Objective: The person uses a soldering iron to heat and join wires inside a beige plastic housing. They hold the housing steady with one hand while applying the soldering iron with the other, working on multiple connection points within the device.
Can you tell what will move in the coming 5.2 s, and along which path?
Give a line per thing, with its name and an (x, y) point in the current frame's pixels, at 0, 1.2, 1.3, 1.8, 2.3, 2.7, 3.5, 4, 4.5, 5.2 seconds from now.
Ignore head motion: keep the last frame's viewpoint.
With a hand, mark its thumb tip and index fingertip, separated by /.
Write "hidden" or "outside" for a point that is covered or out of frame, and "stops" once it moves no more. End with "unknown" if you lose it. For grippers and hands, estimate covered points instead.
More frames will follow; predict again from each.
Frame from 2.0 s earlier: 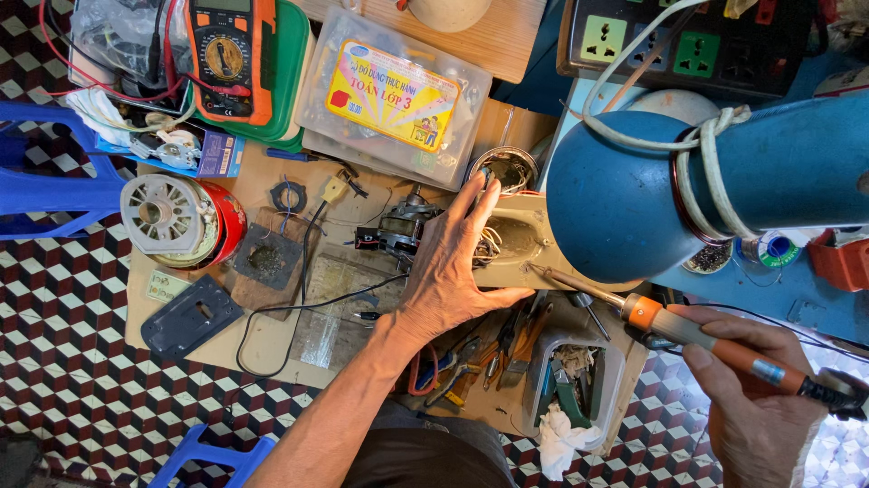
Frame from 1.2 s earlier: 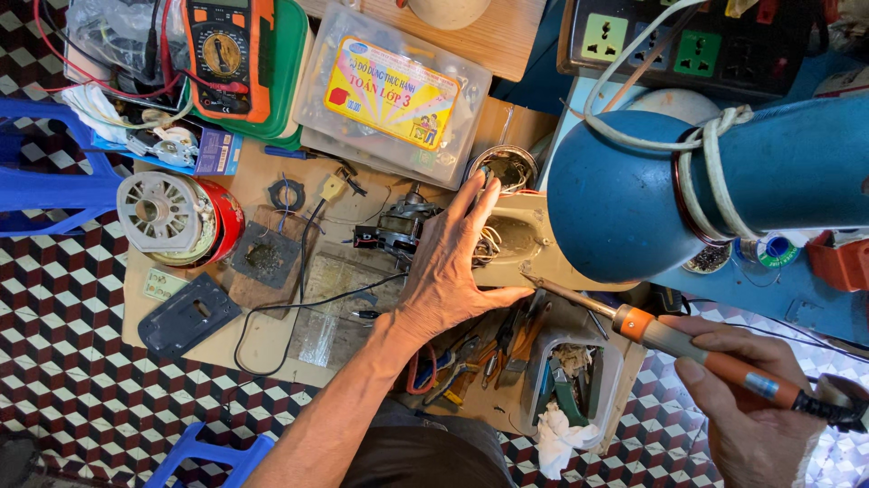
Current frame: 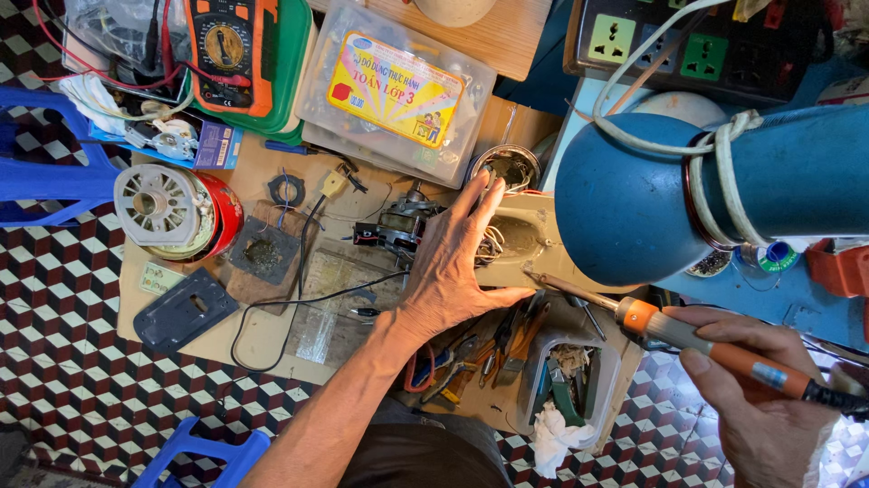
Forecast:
right hand: (690, 355)/(713, 333) (680, 365)/(699, 346) (679, 368)/(700, 347) (688, 371)/(710, 352) (685, 357)/(706, 338) (684, 370)/(704, 353) (687, 372)/(708, 353) (698, 364)/(723, 343) (687, 358)/(710, 337) (687, 360)/(713, 345)

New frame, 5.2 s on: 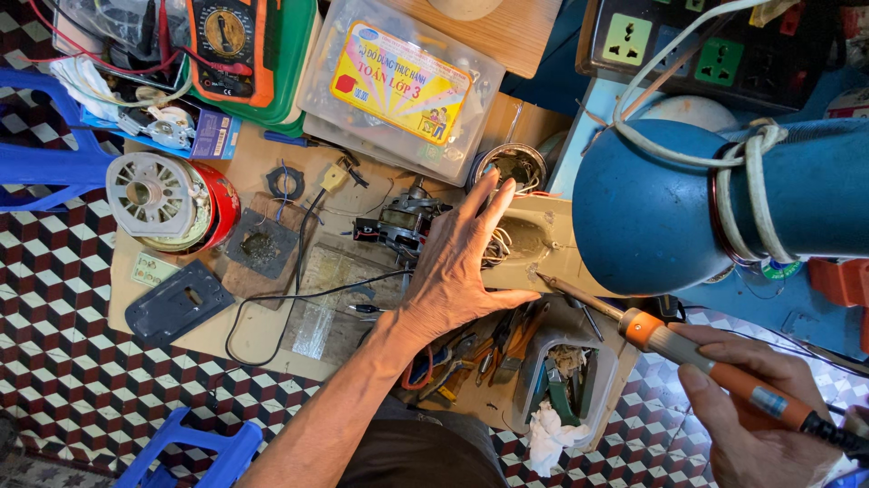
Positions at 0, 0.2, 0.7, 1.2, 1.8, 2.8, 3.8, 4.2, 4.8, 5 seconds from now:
orange and grey soldering iron: (678, 348) (675, 350) (675, 358) (669, 350) (674, 350) (682, 352) (686, 346) (694, 344) (689, 348) (696, 336)
right hand: (689, 368)/(715, 353) (681, 371)/(705, 359) (690, 380)/(717, 365) (684, 376)/(705, 359) (691, 371)/(711, 361) (702, 380)/(723, 357) (700, 372)/(721, 349) (712, 372)/(741, 348) (704, 372)/(729, 349) (710, 356)/(733, 340)

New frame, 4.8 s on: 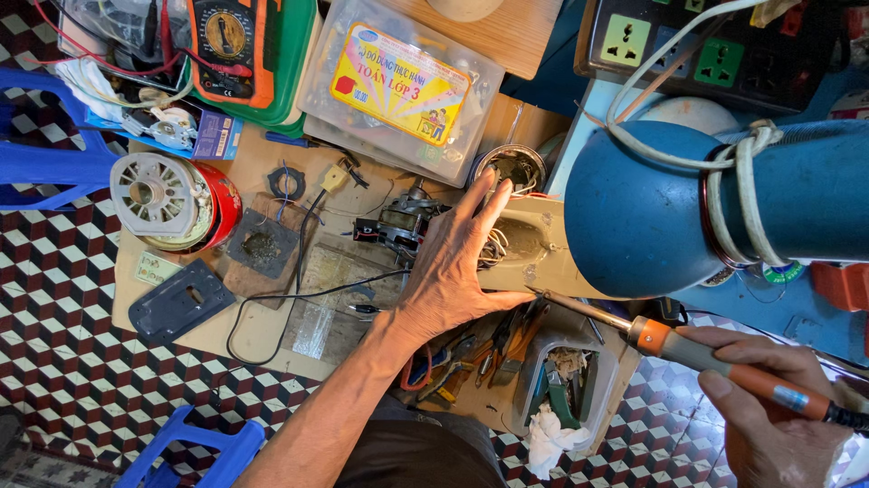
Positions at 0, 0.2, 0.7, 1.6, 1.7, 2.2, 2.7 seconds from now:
orange and grey soldering iron: (690, 352) (696, 341) (759, 389) (584, 409) (585, 424) outside (544, 394)
black power cord with beige plug: (295, 297) (295, 297) (295, 297) (289, 297) (289, 296) (301, 312) (267, 310)
left hand: (528, 303)/(503, 186) (528, 302)/(502, 186) (484, 277)/(426, 187) (317, 279)/(318, 287) (317, 270)/(316, 267) (327, 303)/(321, 264) (273, 339)/(254, 305)
right hand: (705, 376)/(730, 353) (710, 360)/(734, 345) (802, 421)/(792, 406) (620, 439)/(609, 427) (617, 450)/(607, 439) outside (567, 379)/(555, 373)

